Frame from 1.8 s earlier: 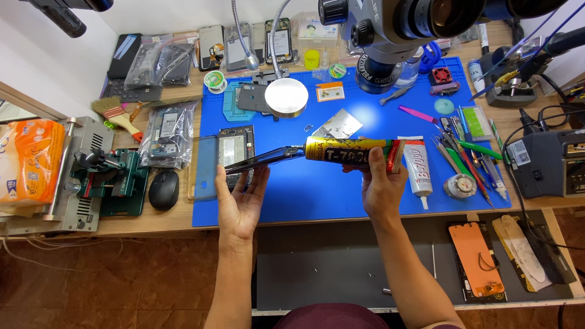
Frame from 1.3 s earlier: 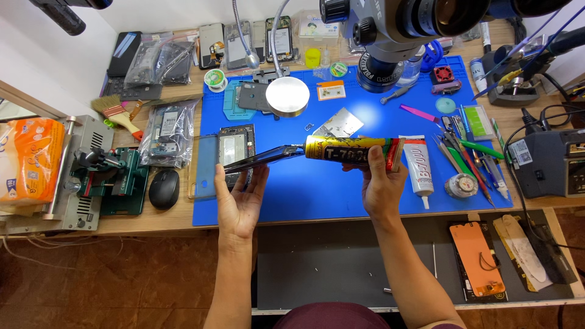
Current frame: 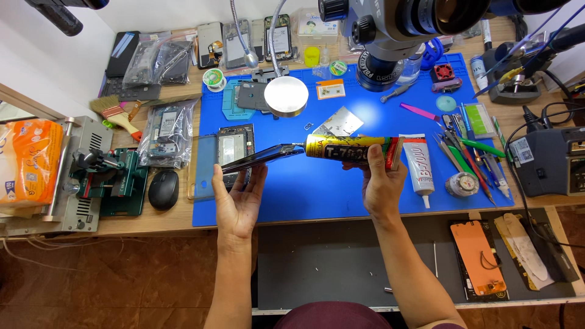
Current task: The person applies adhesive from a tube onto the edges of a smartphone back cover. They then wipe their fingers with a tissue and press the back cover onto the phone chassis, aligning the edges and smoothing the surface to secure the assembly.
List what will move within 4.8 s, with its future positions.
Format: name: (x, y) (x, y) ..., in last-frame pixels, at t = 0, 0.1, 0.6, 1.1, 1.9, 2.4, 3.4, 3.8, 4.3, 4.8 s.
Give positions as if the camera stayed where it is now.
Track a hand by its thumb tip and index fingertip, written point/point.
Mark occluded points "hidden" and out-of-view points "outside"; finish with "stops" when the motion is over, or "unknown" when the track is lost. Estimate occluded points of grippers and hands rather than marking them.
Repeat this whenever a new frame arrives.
yellow T-7000 adhesive tube: (353, 150) (353, 150) (354, 150) (353, 149) (354, 150) (354, 150) (353, 149) (352, 149) (365, 145) (337, 230)
black smartphone with cover panel: (261, 157) (261, 157) (261, 157) (261, 157) (260, 157) (259, 157) (260, 157) (258, 157) (257, 161) (251, 166)
left hand: (214, 166)/(242, 170) (215, 166)/(243, 170) (215, 166)/(243, 169) (214, 166)/(242, 169) (212, 167)/(242, 168) (212, 167)/(243, 168) (213, 168)/(243, 168) (212, 168)/(242, 168) (212, 170)/(242, 169) (200, 170)/(219, 166)
right hand: (378, 144)/(364, 136) (379, 145)/(365, 136) (379, 144)/(366, 136) (378, 144)/(368, 135) (376, 144)/(367, 136) (378, 144)/(368, 137) (375, 146)/(365, 139) (373, 144)/(362, 139) (395, 145)/(382, 140) (335, 255)/(329, 221)

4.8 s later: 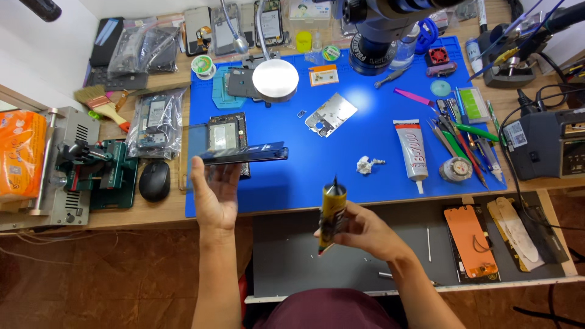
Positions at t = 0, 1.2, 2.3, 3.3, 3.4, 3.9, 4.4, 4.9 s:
yellow T-7000 adhesive tube: (331, 218) (327, 218) (327, 218) (327, 218) (327, 218) (328, 220) (392, 165) (381, 164)
black smartphone with cover panel: (243, 154) (284, 149) (280, 148) (273, 145) (271, 147) (261, 151) stops
left hand: (190, 159)/(210, 155) (298, 160)/(275, 120) (303, 182)/(268, 128) (281, 160)/(254, 126) (274, 159)/(250, 127) (264, 164)/(247, 132) (260, 172)/(246, 135) (262, 173)/(247, 134)
right hand: (330, 242)/(323, 209) (312, 167)/(305, 128) (284, 172)/(274, 127) (348, 166)/(347, 142) (355, 209)/(354, 200) (328, 238)/(326, 227) (383, 190)/(382, 174) (391, 177)/(393, 165)

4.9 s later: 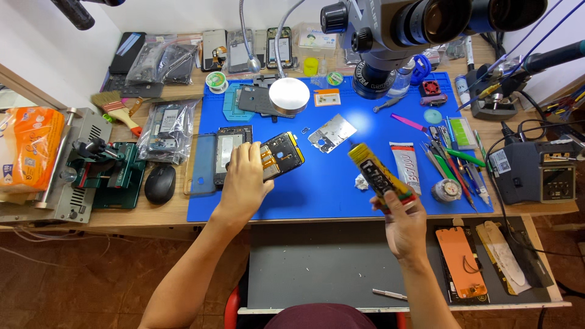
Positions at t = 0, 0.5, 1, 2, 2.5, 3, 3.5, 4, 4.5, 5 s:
yellow T-7000 adhesive tube: (380, 180) (405, 175) (391, 161) (383, 158) (382, 159) (382, 159) (381, 159) (378, 161) stops
left hand: (266, 183)/(256, 144) (267, 181)/(260, 144) (266, 175)/(272, 142) (260, 176)/(271, 142) (265, 174)/(270, 142) (266, 175)/(267, 142) (266, 176)/(265, 142) (266, 177)/(264, 141) stops
right hand: (390, 192)/(391, 182) (431, 182)/(421, 172) (402, 168)/(418, 153) (392, 160)/(391, 149) (393, 161)/(397, 149) (394, 162)/(397, 149) (393, 162)/(393, 152) (389, 162)/(389, 154) (389, 164)/(390, 157) (388, 165)/(390, 161)

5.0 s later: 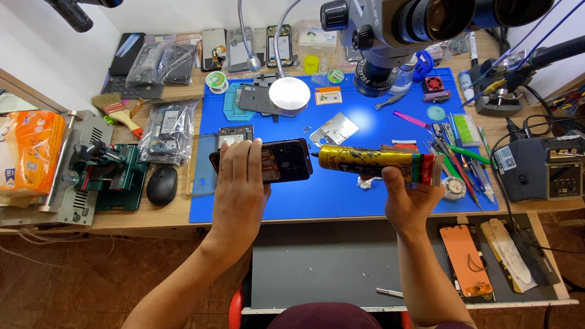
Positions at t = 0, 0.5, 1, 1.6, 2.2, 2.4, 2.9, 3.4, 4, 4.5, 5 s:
yellow T-7000 adhesive tube: (377, 163) (412, 141) (388, 163) (361, 172) (358, 171) (358, 171) (358, 172) (358, 173) (357, 174) (354, 176) (373, 167)
left hand: (262, 179)/(260, 141) (267, 184)/(259, 144) (271, 187)/(259, 144) (267, 183)/(256, 142) (266, 183)/(255, 142) (265, 182)/(254, 141) (265, 181)/(252, 141) (264, 180)/(251, 138) (263, 179)/(249, 137) (263, 180)/(249, 138) (269, 184)/(255, 144)
right hand: (388, 165)/(390, 161) (432, 149)/(442, 138) (407, 170)/(412, 153) (361, 177)/(364, 161) (361, 177)/(363, 160) (363, 178)/(364, 162) (360, 179)/(362, 165) (359, 180)/(361, 166) (358, 182)/(361, 168) (355, 182)/(357, 167) (399, 168)/(401, 160)

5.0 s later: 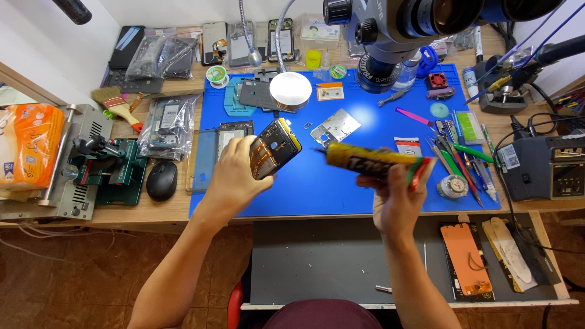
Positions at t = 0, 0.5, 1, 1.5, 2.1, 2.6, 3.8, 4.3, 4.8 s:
yellow T-7000 adhesive tube: (375, 164) (390, 162) (397, 179) (336, 236) (338, 226) stops
black smartphone with cover panel: (267, 153) (279, 166) (284, 162) (291, 162) (294, 153) (304, 146) (297, 141) stops
left hand: (270, 180)/(256, 139) (288, 187)/(276, 152) (291, 181)/(275, 141) (303, 188)/(288, 147) (307, 173)/(294, 142) (313, 155)/(306, 129) (309, 155)/(303, 128) (305, 154)/(302, 135) (301, 155)/(298, 136)
right hand: (401, 165)/(404, 157) (433, 158)/(404, 160) (413, 197)/(398, 185) (338, 247)/(333, 234) (356, 194)/(355, 187) (313, 171)/(310, 149) stops

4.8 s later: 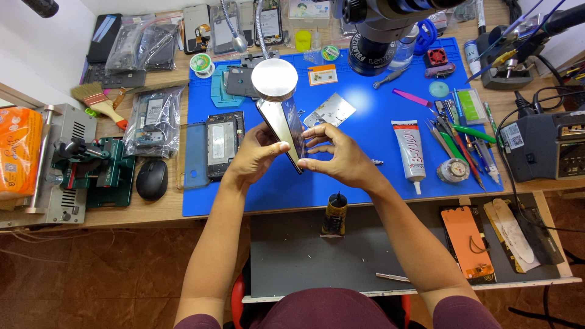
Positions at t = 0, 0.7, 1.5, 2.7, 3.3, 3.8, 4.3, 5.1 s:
black smartphone with cover panel: (282, 131) (285, 131) (270, 127) (288, 159) (289, 176) (305, 169) (308, 170) (292, 176)
left hand: (292, 146)/(288, 126) (298, 150)/(293, 120) (269, 135)/(282, 118) (285, 178)/(306, 138) (285, 204)/(302, 147) (313, 203)/(293, 122) (318, 200)/(300, 127) (285, 194)/(290, 133)
right hand: (300, 165)/(304, 135) (298, 165)/(301, 139) (326, 148)/(320, 141) (309, 169)/(323, 117) (310, 168)/(336, 121) (323, 161)/(360, 111) (326, 160)/(358, 113) (317, 157)/(324, 111)

